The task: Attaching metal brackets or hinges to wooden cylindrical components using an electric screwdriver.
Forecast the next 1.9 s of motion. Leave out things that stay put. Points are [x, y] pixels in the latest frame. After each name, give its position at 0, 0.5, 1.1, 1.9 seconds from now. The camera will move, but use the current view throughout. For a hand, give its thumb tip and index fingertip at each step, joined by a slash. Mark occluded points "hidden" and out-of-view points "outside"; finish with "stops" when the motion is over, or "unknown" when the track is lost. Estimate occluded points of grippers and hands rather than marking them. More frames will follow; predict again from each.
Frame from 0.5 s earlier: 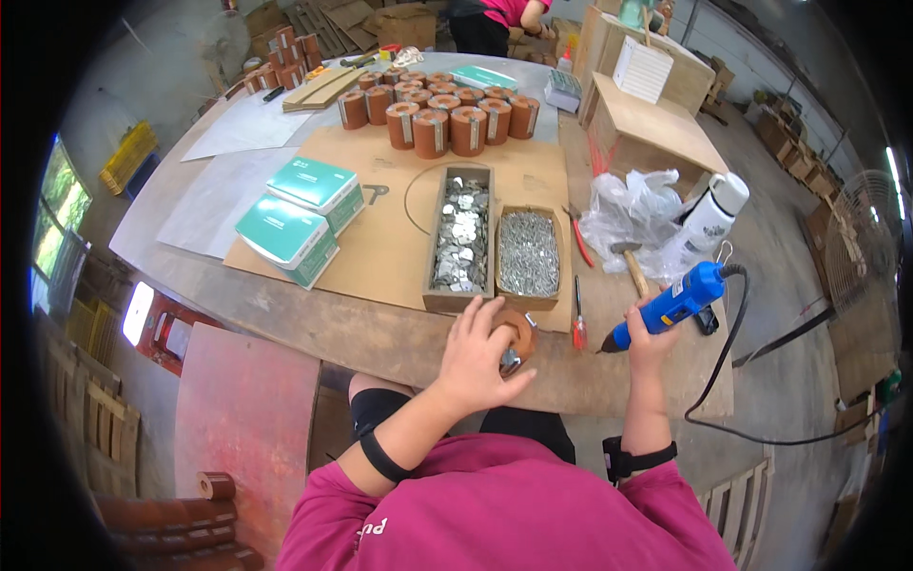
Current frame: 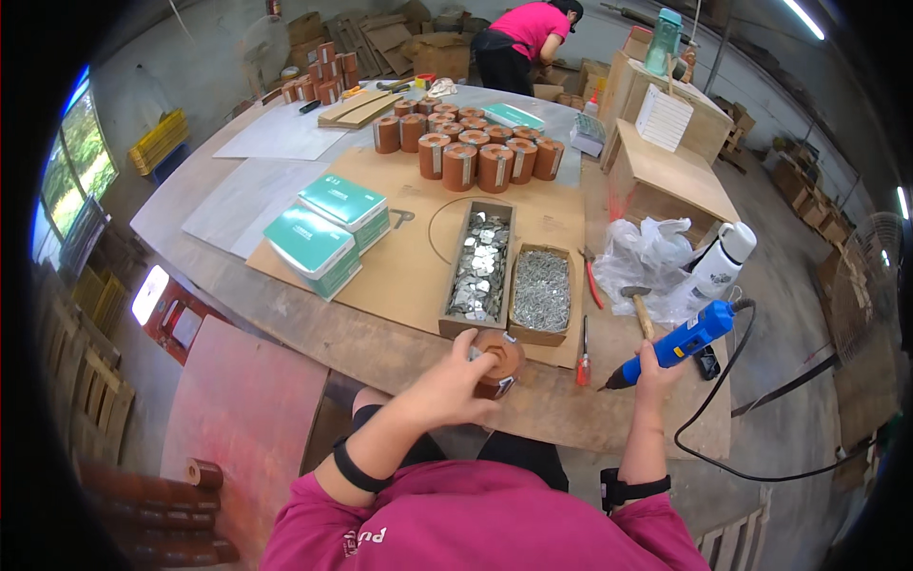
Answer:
brown wooden cylinder with metal brackets: [494, 361] [513, 362] stops
blue electric screwdriver: [676, 344] [675, 344] [647, 335] [660, 335]
left hand: [494, 405]/[495, 366] [513, 395]/[510, 358] [490, 316]/[482, 302] [501, 309]/[498, 304]
right hand: [645, 342]/[662, 337] [639, 344]/[665, 330] [610, 346]/[632, 331] [624, 345]/[649, 325]

